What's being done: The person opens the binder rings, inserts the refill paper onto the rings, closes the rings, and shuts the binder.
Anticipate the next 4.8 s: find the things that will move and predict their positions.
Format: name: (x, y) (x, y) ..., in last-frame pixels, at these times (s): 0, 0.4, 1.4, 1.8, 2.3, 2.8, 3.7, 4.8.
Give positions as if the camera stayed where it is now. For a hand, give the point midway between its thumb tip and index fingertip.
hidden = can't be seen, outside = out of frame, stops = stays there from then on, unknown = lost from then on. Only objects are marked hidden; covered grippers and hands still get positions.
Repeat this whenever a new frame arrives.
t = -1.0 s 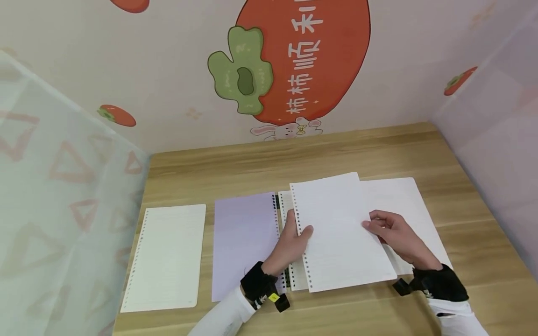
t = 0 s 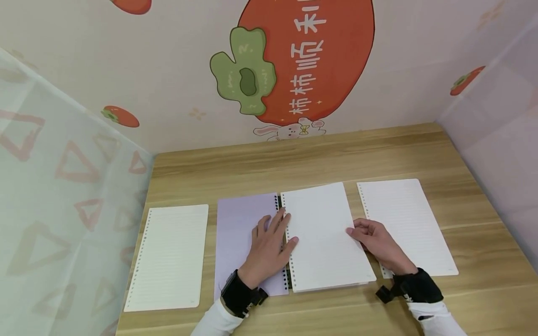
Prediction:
white punched refill sheet: (406, 227) (406, 227) (406, 227) (406, 227) (406, 227) (406, 227) (406, 227) (417, 228)
left hand: (288, 228) (288, 228) (292, 282) (294, 283) (296, 285) (326, 271) (374, 250) (374, 250)
right hand: (345, 232) (346, 233) (348, 232) (353, 235) (380, 231) (421, 225) (437, 219) (437, 223)

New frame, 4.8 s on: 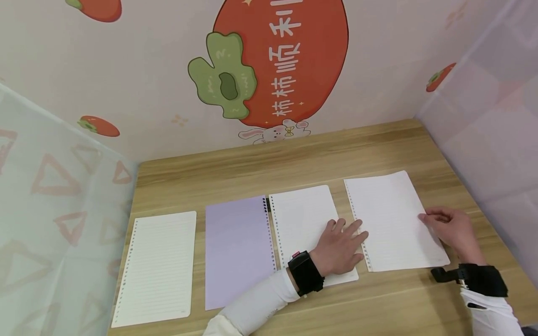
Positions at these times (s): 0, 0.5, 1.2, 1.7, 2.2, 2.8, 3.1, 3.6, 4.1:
white punched refill sheet: (394, 221) (399, 220) (370, 223) (336, 230) (318, 232) (314, 234) stops
left hand: (362, 245) (364, 242) (322, 206) (294, 212) (272, 217) (272, 221) (275, 223) (274, 228) (282, 270)
right hand: (420, 216) (423, 217) (395, 221) (361, 224) (341, 224) (336, 226) (336, 226) (336, 229) (336, 231)

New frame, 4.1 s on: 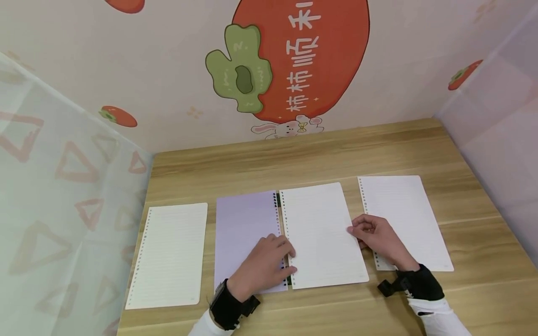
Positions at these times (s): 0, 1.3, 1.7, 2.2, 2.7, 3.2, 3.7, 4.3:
white punched refill sheet: (403, 222) (403, 222) (403, 222) (403, 222) (406, 225) (406, 222) (399, 215) (363, 220)
left hand: (291, 266) (304, 271) (347, 242) (368, 247) (367, 248) (368, 243) (352, 210) (324, 206)
right hand: (347, 230) (386, 218) (414, 214) (432, 214) (435, 216) (433, 223) (424, 220) (388, 221)

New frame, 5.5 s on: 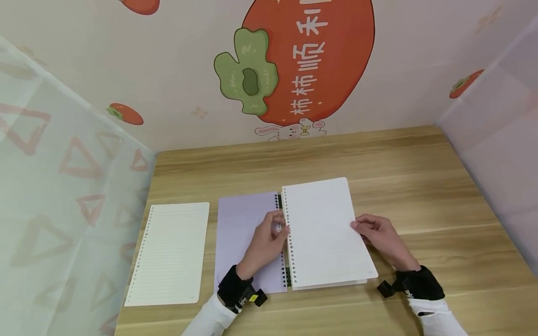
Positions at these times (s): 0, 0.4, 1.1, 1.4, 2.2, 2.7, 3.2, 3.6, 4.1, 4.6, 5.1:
left hand: (282, 221) (284, 219) (286, 221) (286, 222) (291, 268) (293, 282) (293, 280) (246, 247) (172, 239) (140, 249) (143, 251)
right hand: (348, 226) (345, 227) (346, 227) (346, 227) (345, 230) (350, 229) (348, 220) (292, 216) (222, 240) (198, 286) (207, 288)

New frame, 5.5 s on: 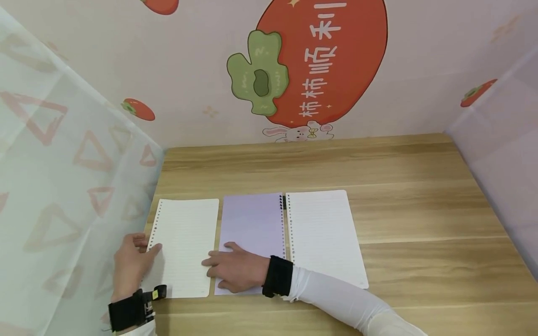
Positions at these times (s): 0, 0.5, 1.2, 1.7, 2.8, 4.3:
white punched refill sheet: (180, 247) (179, 246) (180, 246) (179, 242) (280, 234) (329, 237)
left hand: (146, 243) (146, 242) (146, 239) (152, 237) (243, 229) (288, 222)
right hand: (210, 285) (208, 283) (205, 282) (213, 237) (302, 226) (348, 231)

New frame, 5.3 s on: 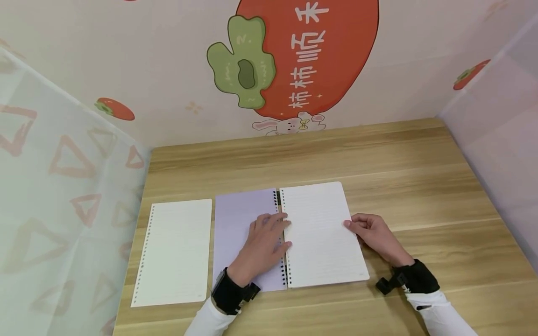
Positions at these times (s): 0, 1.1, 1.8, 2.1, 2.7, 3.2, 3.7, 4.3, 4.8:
left hand: (286, 235) (295, 282) (259, 245) (223, 229) (152, 236) (139, 237) (136, 243) (128, 244) (141, 236)
right hand: (343, 226) (352, 217) (275, 217) (235, 230) (196, 281) (195, 284) (196, 282) (196, 242) (206, 228)

